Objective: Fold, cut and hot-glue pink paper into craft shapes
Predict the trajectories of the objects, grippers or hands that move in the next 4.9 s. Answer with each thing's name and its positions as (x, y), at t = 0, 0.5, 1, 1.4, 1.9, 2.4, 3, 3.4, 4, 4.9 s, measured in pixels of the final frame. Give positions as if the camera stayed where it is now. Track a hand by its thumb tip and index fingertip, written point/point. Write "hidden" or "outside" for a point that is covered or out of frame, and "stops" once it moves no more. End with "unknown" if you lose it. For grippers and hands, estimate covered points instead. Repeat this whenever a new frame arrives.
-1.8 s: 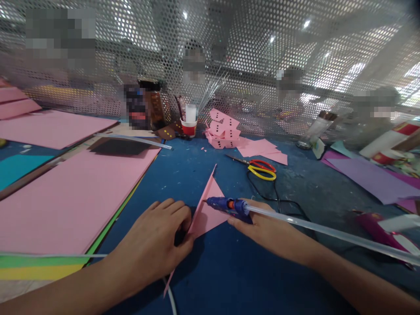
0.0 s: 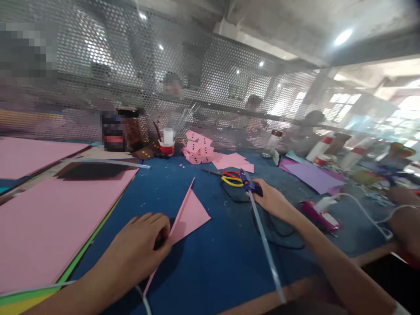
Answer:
blue hot glue gun: (251, 186) (264, 188) stops
left hand: (168, 234)/(163, 242) (161, 228)/(160, 235) (158, 228)/(159, 237) (159, 228)/(167, 233) (162, 233)/(169, 239) (167, 227)/(177, 226) (169, 222)/(183, 221) (173, 220)/(184, 218) (168, 222)/(185, 220) (172, 224)/(189, 218)
right hand: (250, 192)/(251, 183) (269, 192)/(268, 184) (201, 203)/(198, 204) (202, 203)/(199, 205) (204, 203)/(199, 206) (204, 204)/(199, 206) (204, 203)/(198, 205) (204, 203)/(198, 205) (208, 203)/(196, 204) (206, 202)/(193, 202)

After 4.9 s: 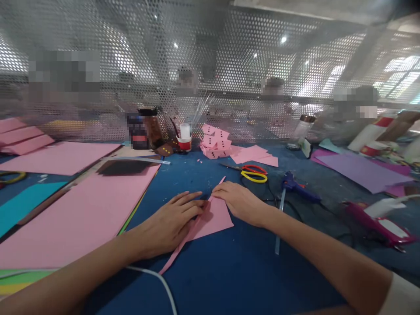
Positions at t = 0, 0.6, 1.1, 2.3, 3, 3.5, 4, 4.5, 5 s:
left hand: (191, 220)/(208, 214) (194, 217)/(210, 210) (194, 217)/(210, 209) (196, 218)/(206, 213) (194, 218)/(207, 214) (194, 219)/(208, 216) (194, 222)/(204, 222) (194, 222)/(204, 223) (193, 220)/(206, 218)

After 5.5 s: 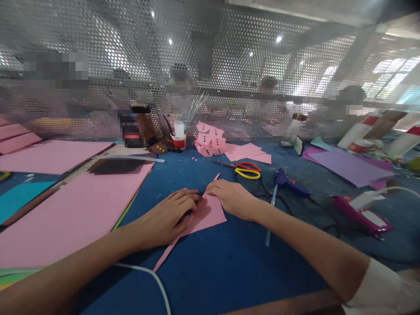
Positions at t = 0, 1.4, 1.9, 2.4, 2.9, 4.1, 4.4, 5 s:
left hand: (189, 214)/(198, 215) (188, 215)/(197, 216) (184, 217)/(197, 215) (184, 219)/(199, 216) (184, 221)/(199, 216) (180, 225)/(193, 209) (179, 215)/(182, 218) (176, 195)/(178, 198)
right hand: (216, 194)/(207, 195) (215, 195)/(205, 197) (222, 187)/(211, 188) (219, 195)/(214, 197) (220, 198)/(216, 199) (216, 191)/(216, 192) (224, 188)/(223, 189) (227, 188)/(225, 190)

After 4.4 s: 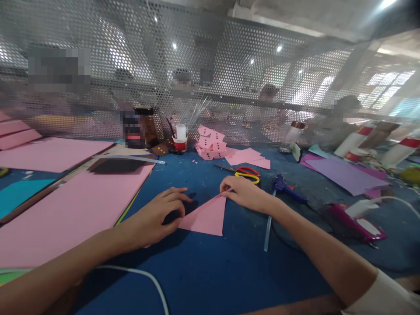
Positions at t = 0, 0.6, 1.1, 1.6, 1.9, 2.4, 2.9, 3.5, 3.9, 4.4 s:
left hand: (180, 217)/(182, 221) (177, 198)/(178, 201) (180, 201)/(180, 205) (182, 202)/(182, 207) (182, 204)/(183, 208) (180, 205)/(186, 210) (183, 215)/(191, 215) (192, 228)/(194, 234) (192, 223)/(192, 228) (192, 229)/(202, 227)
right hand: (224, 192)/(223, 193) (227, 192)/(225, 194) (206, 246)/(208, 231) (205, 236)/(208, 236) (204, 237)/(207, 238) (204, 247)/(205, 244) (206, 237)/(206, 238) (210, 223)/(206, 225) (215, 230)/(212, 232) (215, 226)/(211, 227)

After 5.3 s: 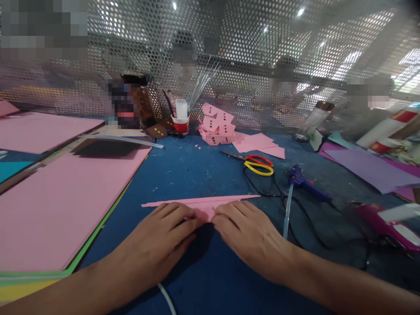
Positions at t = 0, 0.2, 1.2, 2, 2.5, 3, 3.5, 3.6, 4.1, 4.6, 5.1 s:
left hand: (192, 231)/(210, 223) (192, 231)/(208, 224) (203, 249)/(211, 231) (201, 250)/(211, 231) (202, 248)/(211, 231) (201, 247)/(210, 227) (201, 247)/(210, 230) (200, 248)/(210, 229) (200, 246)/(209, 231) (198, 241)/(209, 231) (197, 243)/(210, 232)
right hand: (223, 227)/(213, 224) (226, 225)/(217, 224) (225, 228)/(216, 226) (225, 226)/(217, 224) (225, 226)/(218, 224) (224, 227)/(218, 224) (225, 227)/(218, 225) (225, 227)/(218, 225) (222, 226)/(215, 223) (217, 237)/(211, 232) (228, 238)/(223, 235)

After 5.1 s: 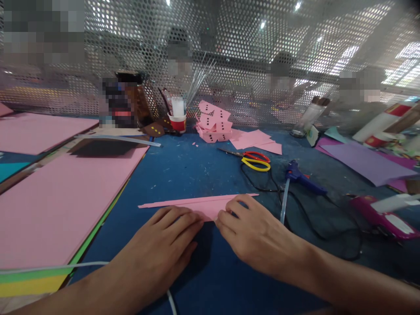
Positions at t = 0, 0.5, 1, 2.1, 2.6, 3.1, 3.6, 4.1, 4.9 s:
left hand: (195, 237)/(208, 227) (194, 237)/(210, 226) (193, 233)/(210, 226) (188, 230)/(196, 228) (186, 232)/(192, 230) (187, 231)/(198, 228) (179, 206)/(188, 199) (181, 203)/(189, 194) (178, 200)/(187, 201)
right hand: (225, 231)/(221, 229) (227, 227)/(224, 229) (222, 231)/(216, 229) (225, 228)/(226, 233) (228, 229)/(230, 234) (230, 203)/(223, 200) (227, 189)/(225, 196) (249, 163)/(244, 172) unknown

